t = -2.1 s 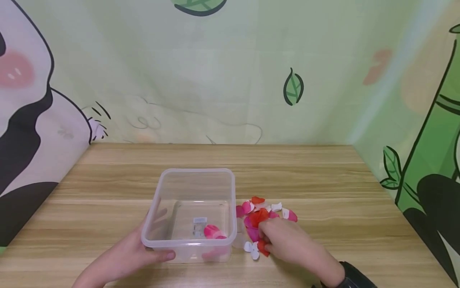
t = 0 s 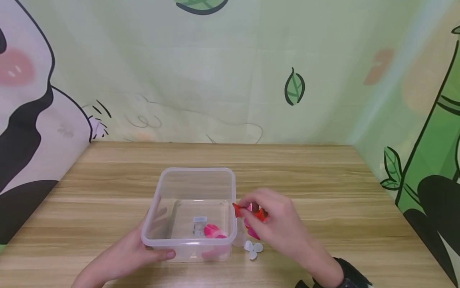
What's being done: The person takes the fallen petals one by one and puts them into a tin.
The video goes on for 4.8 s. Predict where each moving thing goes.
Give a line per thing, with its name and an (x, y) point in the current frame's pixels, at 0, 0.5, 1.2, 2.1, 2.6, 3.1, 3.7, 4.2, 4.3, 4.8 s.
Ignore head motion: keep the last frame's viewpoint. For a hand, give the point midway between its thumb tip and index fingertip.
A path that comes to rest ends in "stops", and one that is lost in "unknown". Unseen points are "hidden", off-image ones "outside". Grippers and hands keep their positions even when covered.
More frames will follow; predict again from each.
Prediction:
red petal: (237, 210) (221, 220) (220, 214) stops
magenta petal: (254, 233) (254, 233) (254, 233) (254, 231) (255, 232) (250, 212) (241, 199) (229, 202) (226, 204) (209, 226)
right hand: (236, 206) (227, 209) (243, 202) (253, 224) (253, 223) (250, 209) (241, 199) (231, 202) (229, 204) (225, 209)

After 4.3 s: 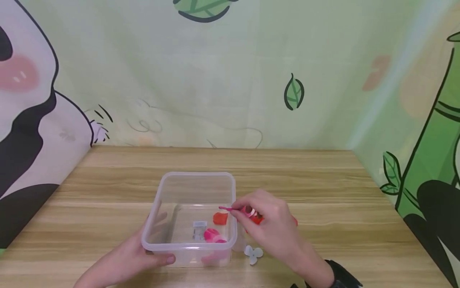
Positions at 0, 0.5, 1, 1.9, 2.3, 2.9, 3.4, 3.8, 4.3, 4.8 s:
magenta petal: (226, 208) (210, 230) (199, 229) stops
white three-lobed petal: (253, 254) (253, 254) (253, 254) (252, 253) (252, 255) (252, 236) (250, 216) (245, 205) (234, 207) (221, 216)
right hand: (229, 208) (225, 212) (236, 210) (253, 245) (253, 243) (255, 230) (252, 215) (247, 206) (236, 206) (227, 212)

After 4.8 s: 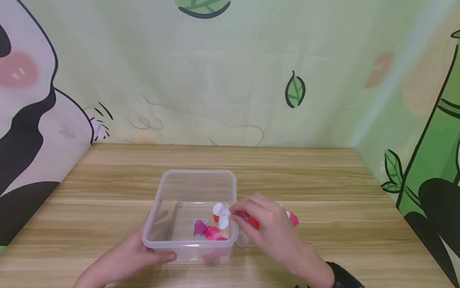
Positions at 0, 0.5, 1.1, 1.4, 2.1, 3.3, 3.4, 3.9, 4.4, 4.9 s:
white three-lobed petal: (222, 214) (208, 238) stops
pale pink petal: hidden hidden (270, 229) (270, 229) (271, 228) (275, 214) (275, 213) (267, 209) (253, 202) (234, 207)
right hand: (228, 210) (240, 200) (260, 204) (265, 216) (269, 224) (272, 210) (272, 210) (265, 206) (250, 202) (233, 206)

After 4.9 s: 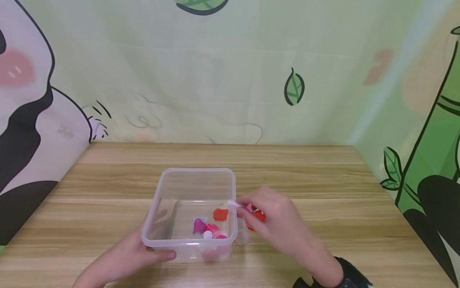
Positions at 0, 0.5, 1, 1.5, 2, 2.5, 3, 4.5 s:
pale pink petal: (234, 206) (222, 214) hidden hidden hidden hidden hidden hidden
white lobed petal: (274, 234) (274, 234) (274, 234) (274, 234) (274, 234) (275, 234) (273, 222) (235, 197)
right hand: (233, 204) (225, 211) (240, 198) (256, 198) (276, 220) (276, 225) (274, 216) (243, 202)

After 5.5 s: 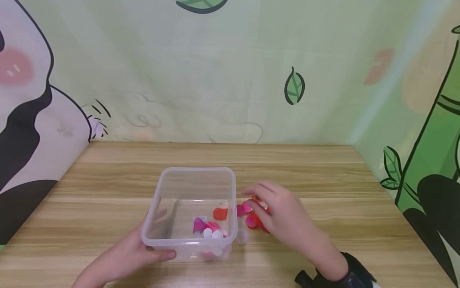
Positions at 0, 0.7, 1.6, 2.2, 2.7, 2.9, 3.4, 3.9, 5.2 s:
deep pink petal: (268, 224) (268, 224) (268, 227) (268, 228) (271, 220) (272, 213) (264, 204) (251, 198) (210, 233)
right hand: (241, 196) (263, 206) (265, 214) (265, 217) (266, 211) (265, 208) (256, 198) (245, 194) (225, 211)

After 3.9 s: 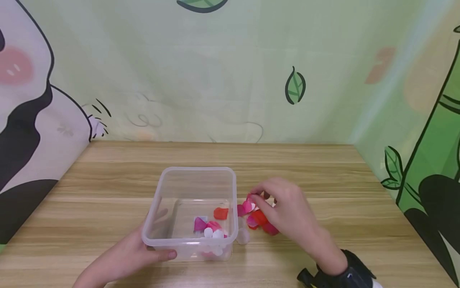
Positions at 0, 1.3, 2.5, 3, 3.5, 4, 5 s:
deep pink petal: (252, 198) (211, 233) hidden hidden hidden hidden hidden
rose pink petal: hidden hidden (272, 228) (274, 231) (274, 232) (271, 227) (267, 209)
right hand: (246, 194) (225, 210) (266, 215) (268, 220) (269, 220) (267, 215) (264, 201)

